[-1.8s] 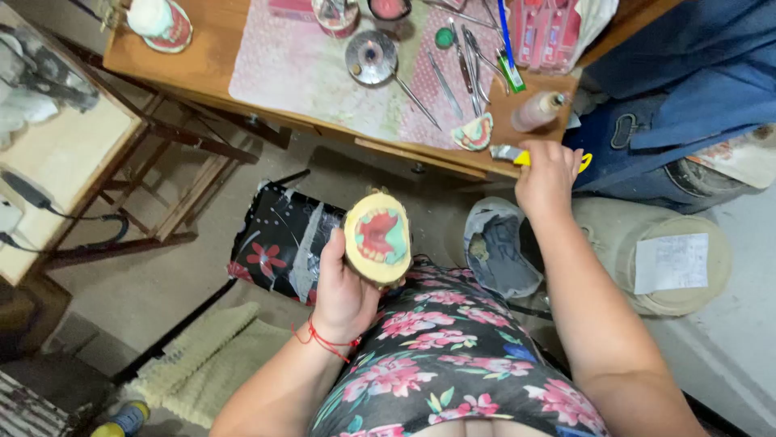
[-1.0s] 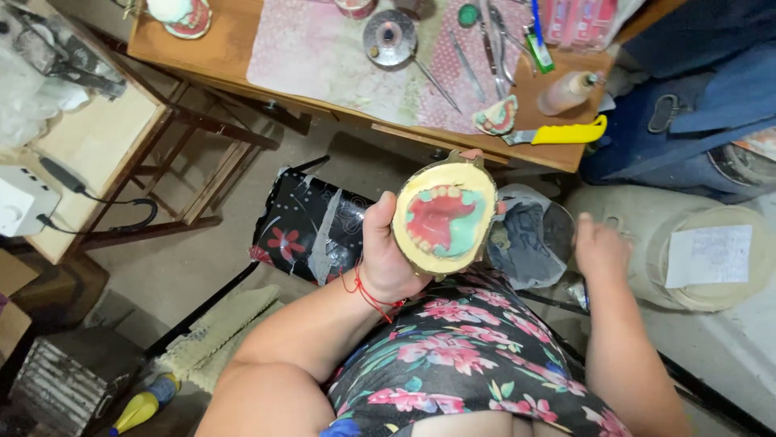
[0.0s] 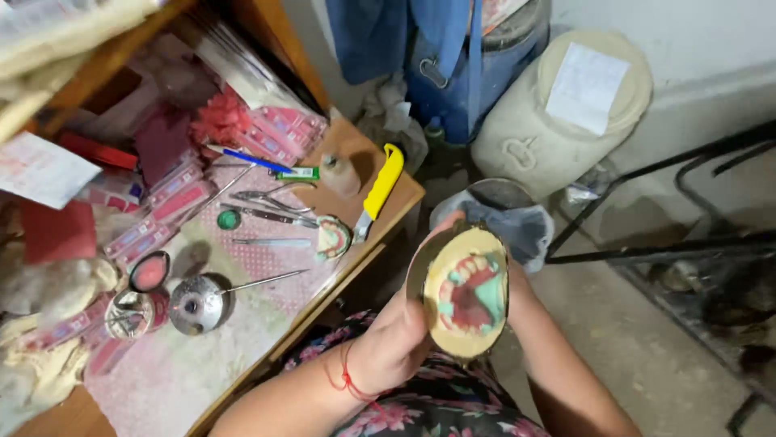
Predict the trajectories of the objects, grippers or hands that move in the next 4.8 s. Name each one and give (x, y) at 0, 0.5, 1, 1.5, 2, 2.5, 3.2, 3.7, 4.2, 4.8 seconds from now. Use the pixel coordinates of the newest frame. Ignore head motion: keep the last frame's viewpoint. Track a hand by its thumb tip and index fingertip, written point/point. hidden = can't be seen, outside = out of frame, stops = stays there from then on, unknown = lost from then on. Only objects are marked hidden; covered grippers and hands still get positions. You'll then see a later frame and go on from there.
brass dental flask with denture model: (461, 291) outside outside outside outside outside (151, 421) (145, 419) (139, 427) (154, 415)
thin metal wax spatula: (264, 280) (264, 280) (264, 280) (264, 280) (261, 288) (232, 321) (237, 307) (209, 356) (210, 339) (242, 287)
round metal alcohol burner: (196, 305) (196, 305) (196, 305) (196, 305) (196, 305) (196, 305) (196, 305) (179, 315) (183, 302) (191, 291)
left hand: (417, 306)/(458, 225) outside/(274, 420) outside outside outside/(91, 434) outside/(101, 428) outside/(133, 392) outside/(132, 396) outside/(123, 398) outside/(149, 390)
right hand: (475, 245)/(481, 229) (394, 328)/(406, 329) (285, 408)/(278, 399) (268, 333)/(270, 329) (280, 304)/(268, 310) (188, 342)/(188, 325) (210, 321)/(209, 315) (172, 376)/(197, 380) (178, 356)/(195, 365) (207, 298)/(207, 300)

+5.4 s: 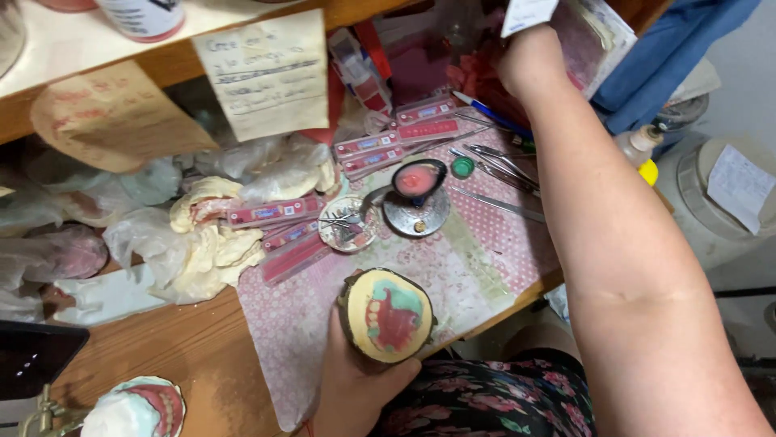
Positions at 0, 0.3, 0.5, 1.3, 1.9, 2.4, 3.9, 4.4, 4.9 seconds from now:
brass dental flask with denture model: (387, 316) (388, 315) (389, 316) (387, 317) (381, 306) (393, 301) (398, 307) stops
thin metal wax spatula: hidden hidden hidden (473, 149) (477, 203) (474, 201) (473, 208) stops
left hand: (421, 362)/(362, 278) (417, 362)/(363, 278) (416, 362)/(366, 277) (416, 365)/(365, 282) (408, 357)/(370, 280) (412, 346)/(375, 272) (414, 350)/(378, 267) stops
right hand: (507, 54)/(509, 43) (472, 75)/(476, 69) (454, 71)/(477, 72) (428, 159)/(466, 148) (465, 194)/(463, 195) (476, 193)/(466, 191) (478, 199)/(460, 197) stops

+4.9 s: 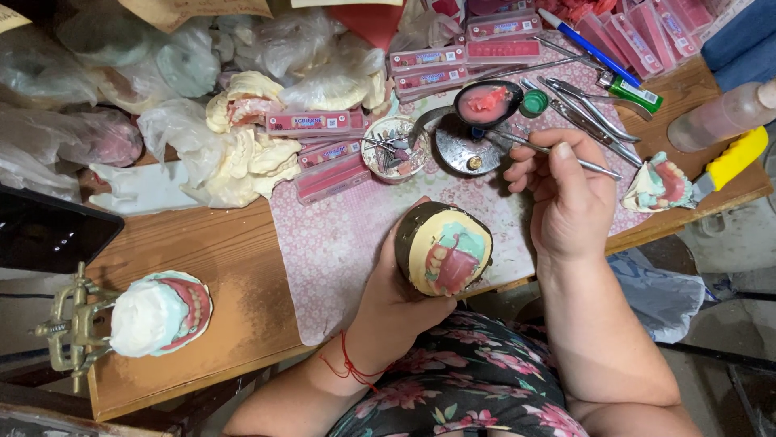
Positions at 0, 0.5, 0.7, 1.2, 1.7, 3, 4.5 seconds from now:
thin metal wax spatula: (555, 154) (553, 153) (554, 153) (555, 154) (556, 154) (565, 181) (549, 305)
right hand: (559, 146)/(537, 140) (559, 146)/(537, 140) (560, 146)/(538, 141) (560, 147)/(538, 142) (560, 147)/(538, 143) (558, 172)/(528, 155) (542, 316)/(506, 298)

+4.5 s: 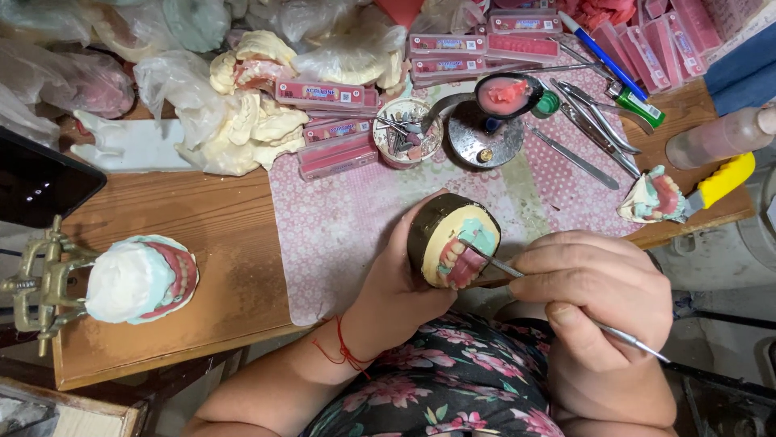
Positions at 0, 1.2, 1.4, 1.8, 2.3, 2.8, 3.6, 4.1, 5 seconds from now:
thin metal wax spatula: (564, 300) (555, 292) (548, 286) (543, 291) (543, 280) (550, 279) (536, 283) (557, 254) (573, 154)
left hand: (453, 289)/(442, 199) (459, 293)/(444, 201) (456, 296)/(438, 203) (458, 296)/(440, 203) (460, 300)/(438, 205) (457, 299)/(441, 207) (459, 299)/(442, 210) (458, 302)/(439, 210) (462, 311)/(420, 187)
right hand: (559, 309)/(517, 291) (577, 311)/(534, 287) (565, 311)/(523, 277) (555, 312)/(521, 281) (556, 308)/(522, 276) (558, 302)/(523, 262) (545, 303)/(511, 269) (559, 280)/(533, 253) (566, 143)/(555, 134)

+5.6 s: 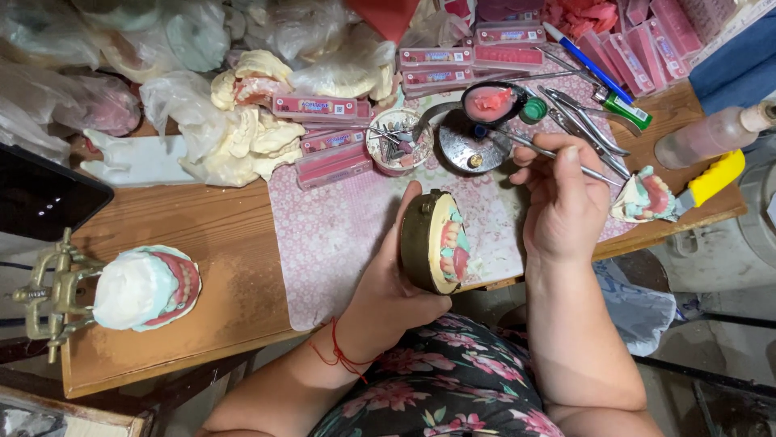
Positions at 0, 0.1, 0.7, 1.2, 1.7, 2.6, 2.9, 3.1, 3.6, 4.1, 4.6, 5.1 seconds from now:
thin metal wax spatula: (558, 157) (556, 158) (553, 156) (553, 157) (555, 159) (548, 280) (547, 287) (549, 289) (550, 287) (557, 273) (562, 267) (525, 278)
right hand: (570, 147)/(543, 143) (567, 148)/(541, 145) (562, 148)/(542, 144) (562, 150)/(541, 145) (561, 151)/(541, 145) (568, 291)/(541, 278) (560, 297)/(536, 287) (559, 302)/(536, 287) (554, 300)/(528, 283) (551, 280)/(526, 270) (582, 278)/(548, 266) (548, 304)/(507, 279)

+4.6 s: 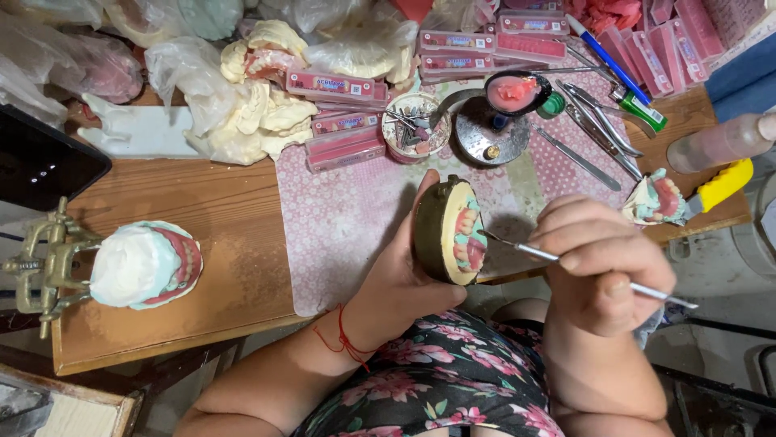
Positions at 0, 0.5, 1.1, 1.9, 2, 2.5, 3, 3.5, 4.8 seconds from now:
brass dental flask with denture model: (450, 231) (447, 232) (448, 234) (459, 244) (460, 245) (466, 246) (452, 246) (450, 252) (444, 244)
thin metal wax spatula: (587, 268) (545, 277) (543, 281) (574, 261) (584, 258) (648, 259) (580, 158) (572, 152) (573, 154)
left hand: (465, 296)/(435, 175) (467, 293)/(431, 177) (465, 294)/(431, 182) (477, 301)/(446, 183) (477, 303)/(449, 184) (486, 314)/(452, 182) (424, 267)/(422, 183) (387, 225)/(454, 188) (402, 249)/(444, 212)
right hand: (609, 280)/(571, 266) (570, 305)/(524, 277) (577, 308)/(522, 280) (614, 268)/(546, 265) (620, 264)/(549, 263) (677, 257)/(592, 256) (588, 145)/(554, 132) (590, 144)/(555, 130) (585, 149)/(558, 133)

